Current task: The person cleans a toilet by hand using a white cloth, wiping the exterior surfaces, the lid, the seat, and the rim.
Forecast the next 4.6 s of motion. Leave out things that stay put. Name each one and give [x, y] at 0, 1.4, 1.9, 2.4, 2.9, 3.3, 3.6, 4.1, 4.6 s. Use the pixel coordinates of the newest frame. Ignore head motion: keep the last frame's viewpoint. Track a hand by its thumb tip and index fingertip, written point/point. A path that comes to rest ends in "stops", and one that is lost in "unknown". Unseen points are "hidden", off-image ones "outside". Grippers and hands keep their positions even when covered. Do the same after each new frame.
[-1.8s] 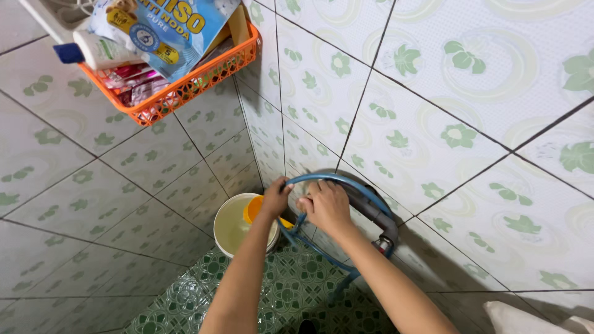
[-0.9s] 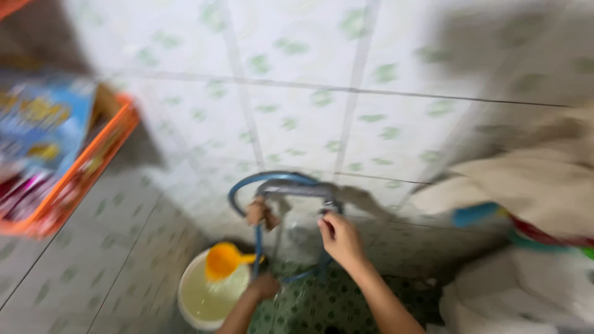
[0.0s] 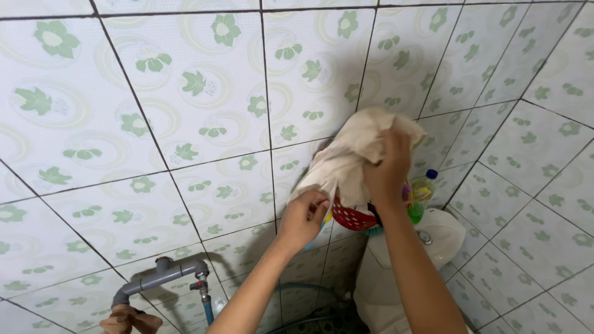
white cloth: [357, 158] [386, 330] outside outside outside outside outside [490, 330] [467, 320]
left hand: [327, 203]/[328, 199] [374, 307]/[369, 288] [360, 333]/[350, 309] outside outside outside outside [485, 292]/[492, 289] [519, 311]/[512, 288]
right hand: [367, 154]/[378, 135] outside outside outside outside outside outside outside [530, 304]/[529, 287]

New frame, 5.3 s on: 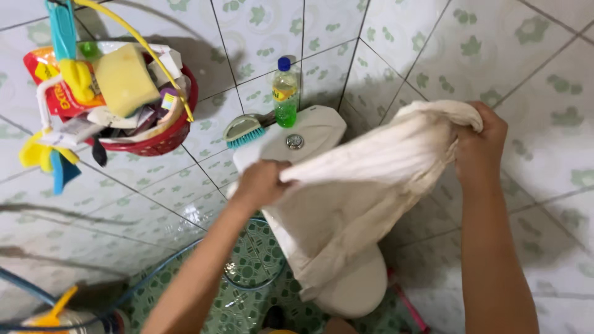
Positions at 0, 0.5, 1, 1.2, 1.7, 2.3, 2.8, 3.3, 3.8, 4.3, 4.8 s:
white cloth: [357, 186] [363, 209] [348, 237] [338, 239] [328, 230] [318, 189] [325, 112] [330, 126] [336, 113] [328, 111] [335, 95]
bottle of green liquid soap: [285, 94] [285, 94] [285, 94] [285, 94] [285, 94] [285, 94] [285, 94] [285, 94] [293, 63] [280, 71] [294, 62]
left hand: [296, 183]/[291, 166] [302, 223]/[302, 207] [328, 277]/[316, 262] [316, 251]/[302, 236] [311, 242]/[308, 234] [305, 184]/[309, 177] [263, 150]/[252, 140] [281, 128]/[272, 117] [308, 84]/[281, 71] [298, 82]/[272, 80] [306, 71]/[280, 62]
right hand: [452, 122]/[448, 110] [441, 190]/[438, 180] [380, 254]/[379, 245] [350, 236]/[356, 216] [328, 230]/[326, 212] [325, 188]/[327, 182] [309, 127]/[319, 111] [323, 145]/[331, 125] [321, 116]/[331, 102] [323, 128]/[325, 107] [323, 108]/[326, 86]

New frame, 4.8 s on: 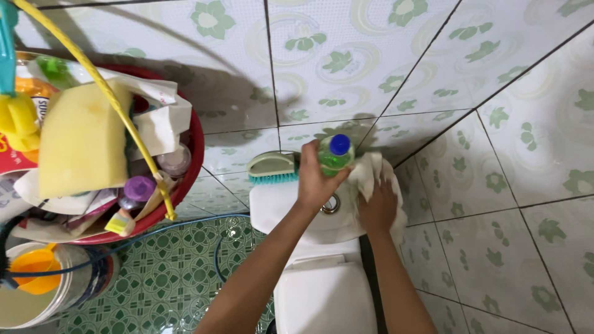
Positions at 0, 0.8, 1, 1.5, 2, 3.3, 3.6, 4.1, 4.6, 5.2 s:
white cloth: [379, 186] [322, 201] [316, 202] [257, 214] [268, 208] [290, 253] [288, 261] [270, 265] [283, 258] [318, 256]
scrub brush with teal bristles: [273, 168] [221, 192] [80, 293] stops
left hand: [349, 168]/[318, 140] [265, 184]/[260, 166] [249, 184]/[250, 172] [218, 202]/[227, 206] [208, 220]/[224, 214] [231, 267]/[233, 256] [231, 301]/[235, 292] [241, 314]/[246, 307] [253, 301]/[257, 298] [274, 284]/[275, 281]
right hand: [357, 194]/[373, 170] [294, 213]/[299, 186] [294, 210]/[298, 183] [236, 230]/[224, 206] [235, 209]/[231, 176] [268, 247]/[256, 238] [273, 260]/[261, 249] [246, 266]/[234, 255] [260, 249]/[251, 234] [317, 245]/[321, 231]

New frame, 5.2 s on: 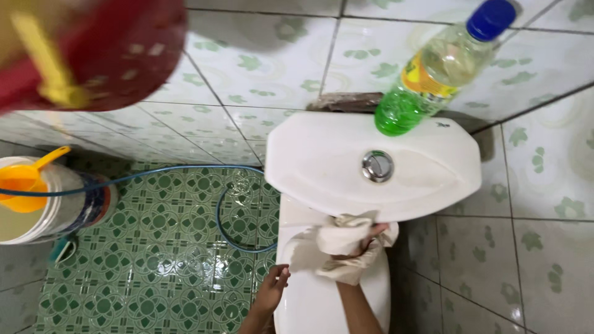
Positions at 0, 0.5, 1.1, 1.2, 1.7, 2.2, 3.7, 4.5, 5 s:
white cloth: [353, 243] [494, 183] [352, 237] [347, 235] [290, 212] [318, 214] [375, 253] [399, 259] [324, 239]
left hand: [286, 270]/[288, 267] [291, 260]/[293, 257] [291, 276]/[284, 266] [288, 277]/[282, 266] [285, 277]/[280, 262] [287, 274]/[277, 255] [298, 282]/[282, 259] [297, 288]/[279, 264] [292, 287]/[274, 272]
right hand: [356, 229]/[360, 214] [488, 197]/[483, 172] [364, 207]/[383, 209] [351, 212]/[373, 214] [275, 222]/[269, 214] [309, 221]/[305, 211] [345, 236]/[350, 228] [371, 241]/[378, 240] [288, 242]/[283, 234]

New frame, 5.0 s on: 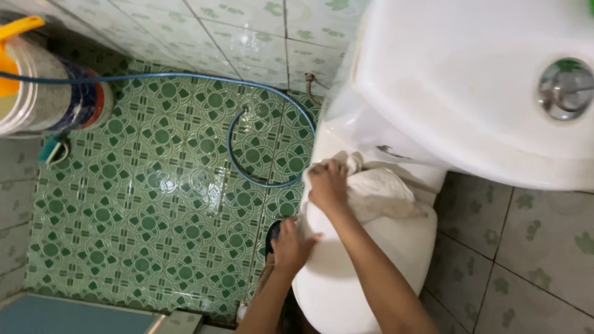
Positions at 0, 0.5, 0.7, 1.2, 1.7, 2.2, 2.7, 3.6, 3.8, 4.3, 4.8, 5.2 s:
white cloth: [362, 190] [320, 228] [335, 216] [374, 230] [392, 221] [403, 272] [360, 313] outside outside outside [535, 312] [519, 251]
white toilet lid: [364, 260] [364, 260] [364, 260] [364, 260] [364, 260] [364, 260] [364, 260] [364, 260] [347, 296] [375, 325] [452, 264] [447, 209]
left hand: [315, 238]/[294, 219] [268, 253]/[262, 248] [279, 253]/[274, 246] [312, 252]/[299, 231] [307, 252]/[296, 231] [296, 262]/[290, 249] [275, 281]/[279, 270] [295, 321]/[279, 307] [291, 320]/[282, 308] outside/[301, 332] [394, 305]/[387, 277] [375, 257]/[382, 219]
right hand: [317, 188]/[310, 177] [295, 265]/[289, 254] [339, 235]/[335, 220] [354, 257]/[356, 232] [383, 237]/[395, 213] [392, 276]/[412, 260] [324, 309]/[345, 291] outside outside outside [560, 326]/[542, 297] [490, 238]/[516, 239]

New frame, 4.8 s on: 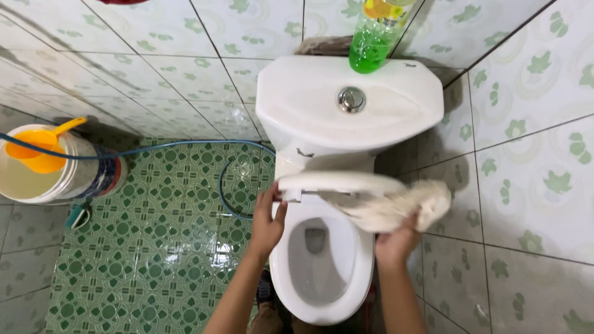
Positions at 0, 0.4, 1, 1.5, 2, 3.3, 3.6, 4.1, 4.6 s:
white cloth: [404, 209] [385, 168] [311, 160] [361, 156] [319, 153] [290, 157] [288, 176] [330, 179] [379, 165]
white toilet lid: [342, 186] [343, 157] [345, 160] [341, 149] [347, 149] [349, 149] [350, 147] [350, 142] [350, 142]
left hand: [285, 201]/[277, 182] [276, 178]/[271, 147] [262, 170]/[271, 136] [257, 160]/[267, 130] [253, 158]/[267, 126] [251, 158]/[266, 126] [252, 157]/[266, 126] [252, 169]/[258, 134] [267, 221]/[271, 207]
right hand: [413, 210]/[412, 201] [363, 162]/[385, 162] [290, 155]/[290, 144] [340, 151]/[351, 145] [296, 153]/[311, 144] [278, 170]/[280, 157] [294, 180]/[292, 170] [334, 185]/[338, 170] [370, 180]/[378, 169]

